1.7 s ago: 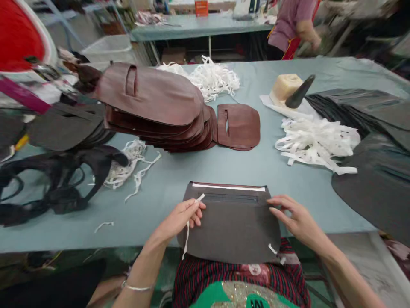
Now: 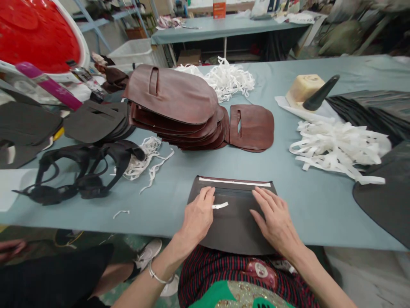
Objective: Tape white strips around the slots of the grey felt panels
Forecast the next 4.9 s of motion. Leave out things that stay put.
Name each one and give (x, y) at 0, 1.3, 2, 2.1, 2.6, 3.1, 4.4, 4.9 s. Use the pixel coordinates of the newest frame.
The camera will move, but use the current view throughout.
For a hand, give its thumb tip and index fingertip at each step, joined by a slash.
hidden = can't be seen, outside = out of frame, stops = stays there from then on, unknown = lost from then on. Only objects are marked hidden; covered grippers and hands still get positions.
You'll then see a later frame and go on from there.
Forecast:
white tape strip: (217, 207) (254, 203) (235, 187) (229, 185) (229, 197) (234, 198) (238, 192) (244, 193)
left hand: (213, 200)/(217, 189) (234, 200)/(234, 194) (223, 184)/(233, 185) (215, 181)/(230, 185) (208, 189)/(207, 188) (205, 196)/(204, 200) (205, 192)/(203, 191) (214, 209)/(217, 194)
right hand: (255, 211)/(251, 193) (256, 195)/(259, 202) (246, 190)/(235, 194) (239, 194)/(234, 200) (258, 204)/(254, 209) (268, 204)/(267, 208) (268, 200)/(267, 205) (270, 200)/(269, 204)

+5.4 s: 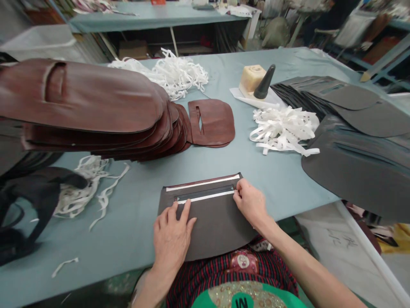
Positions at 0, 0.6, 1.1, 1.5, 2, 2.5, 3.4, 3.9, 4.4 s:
grey slotted panel with brown leather face: (208, 217) (205, 223) (195, 223) stops
white tape strip: (206, 197) (196, 204) (194, 202) (191, 197) stops
left hand: (191, 218)/(189, 201) (170, 212)/(166, 203) (164, 195)/(152, 183) (168, 202)/(166, 199) (168, 205)/(171, 192) (167, 207)/(175, 193) (170, 208)/(177, 195) (180, 208)/(185, 195) (181, 211)/(178, 195)
right hand: (239, 191)/(235, 189) (209, 204)/(205, 204) (203, 199)/(202, 196) (202, 195)/(206, 196) (174, 198)/(171, 196) (223, 205)/(217, 200) (212, 206)/(208, 201) (228, 207)/(220, 202) (228, 208)/(219, 202)

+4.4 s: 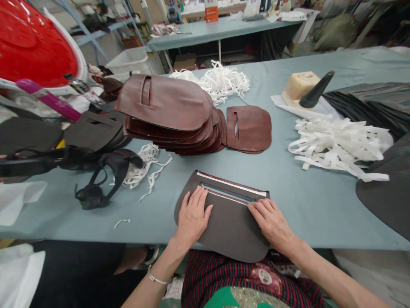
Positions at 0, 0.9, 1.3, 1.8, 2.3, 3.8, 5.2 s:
grey slotted panel with brown leather face: (224, 218) (227, 205) (236, 203) (222, 185) stops
white tape strip: (227, 198) (235, 204) (233, 204) (221, 193) stops
white tape strip: (151, 181) (151, 181) (151, 181) (208, 184) (236, 186) (222, 190) (224, 204)
short white tape strip: (164, 164) (164, 164) (164, 164) (176, 176) (187, 198) (163, 180) (163, 180)
left hand: (209, 205)/(209, 190) (216, 192)/(221, 183) (187, 174)/(189, 167) (199, 187)/(203, 187) (189, 188)/(193, 189) (200, 188)/(200, 191) (191, 204)/(192, 207)
right hand: (256, 215)/(247, 207) (242, 246)/(233, 235) (245, 221)/(242, 204) (225, 201)/(221, 186) (251, 189)/(250, 195) (248, 191)/(246, 193) (256, 206)/(258, 210)

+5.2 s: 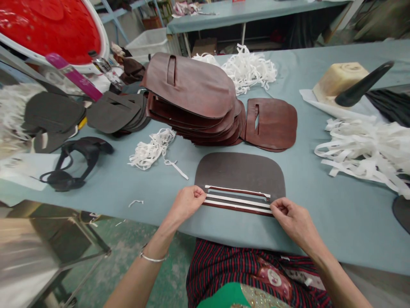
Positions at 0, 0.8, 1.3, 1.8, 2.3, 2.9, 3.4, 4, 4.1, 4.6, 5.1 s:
white tape strip: (237, 200) (241, 197) (239, 199) (237, 199) (238, 198) (244, 198) (244, 197) (246, 197) (245, 197) (240, 190) (225, 197)
left hand: (204, 196)/(204, 199) (208, 194)/(206, 193) (207, 195)/(205, 196) (202, 196)/(204, 198) (203, 196)/(204, 197) (204, 205)/(211, 195) (209, 212)/(217, 196) (225, 216)/(223, 196) (225, 216)/(226, 196) (225, 208)/(225, 189) (225, 202)/(225, 186)
right hand: (273, 208)/(273, 212) (276, 206)/(275, 209) (273, 206)/(269, 205) (272, 206)/(271, 210) (271, 206)/(271, 209) (276, 207)/(273, 209) (275, 207)/(273, 209) (276, 208)/(274, 209) (276, 208)/(274, 210) (265, 201)/(259, 196) (257, 202)/(243, 193)

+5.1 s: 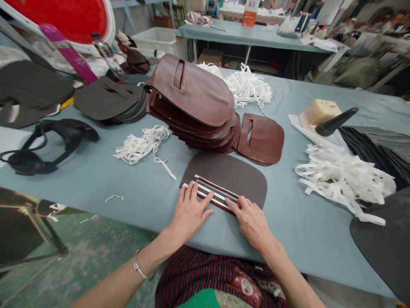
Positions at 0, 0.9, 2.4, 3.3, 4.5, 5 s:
grey slotted panel with brown leather face: (225, 181) (225, 181) (225, 181) (225, 181) (250, 206) hidden
left hand: (211, 207)/(213, 191) (194, 202)/(194, 195) (195, 204)/(202, 192) (196, 203)/(203, 194) unknown
right hand: (240, 210)/(228, 200) (236, 204)/(236, 209) (247, 231)/(239, 221) (210, 203)/(206, 197) (290, 240)/(288, 234) (375, 249)/(393, 249)

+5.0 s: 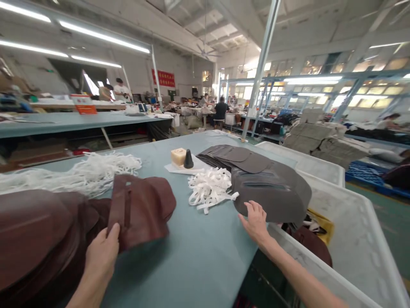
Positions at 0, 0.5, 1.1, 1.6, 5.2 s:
grey slotted felt panel: (270, 192) (270, 192) (269, 201) outside outside
grey slotted panel with brown leather face: hidden hidden hidden (182, 243) (253, 168)
right hand: (242, 214)/(244, 206) (252, 216)/(248, 211) (259, 215)/(257, 215) outside unknown

